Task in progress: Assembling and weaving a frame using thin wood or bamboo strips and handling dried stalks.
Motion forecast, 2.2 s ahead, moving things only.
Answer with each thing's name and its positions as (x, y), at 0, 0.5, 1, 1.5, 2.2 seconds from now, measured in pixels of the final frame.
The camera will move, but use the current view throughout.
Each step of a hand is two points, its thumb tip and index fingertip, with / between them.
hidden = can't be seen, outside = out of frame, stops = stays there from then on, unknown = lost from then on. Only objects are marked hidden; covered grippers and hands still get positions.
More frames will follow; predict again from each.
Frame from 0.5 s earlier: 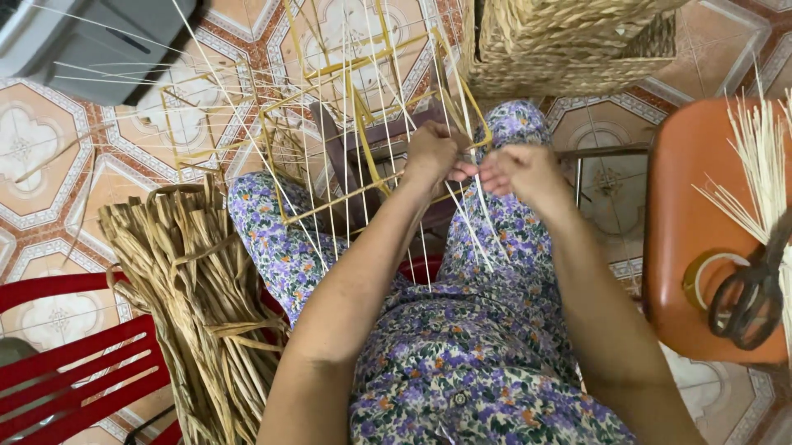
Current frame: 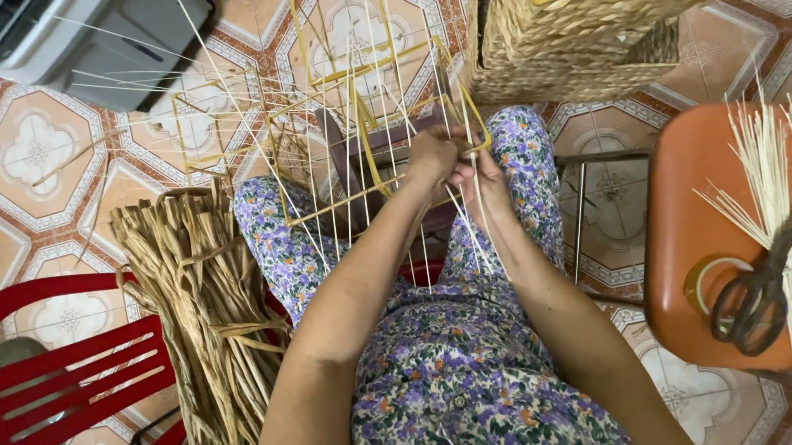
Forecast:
left hand: (463, 144)/(465, 136) (465, 146)/(473, 143) (488, 145)/(472, 151) (482, 137)/(474, 145) (468, 151)/(468, 133)
right hand: (461, 160)/(462, 127) (482, 165)/(477, 167) (491, 116)/(482, 129) (502, 166)/(499, 154) (517, 121)/(507, 134)

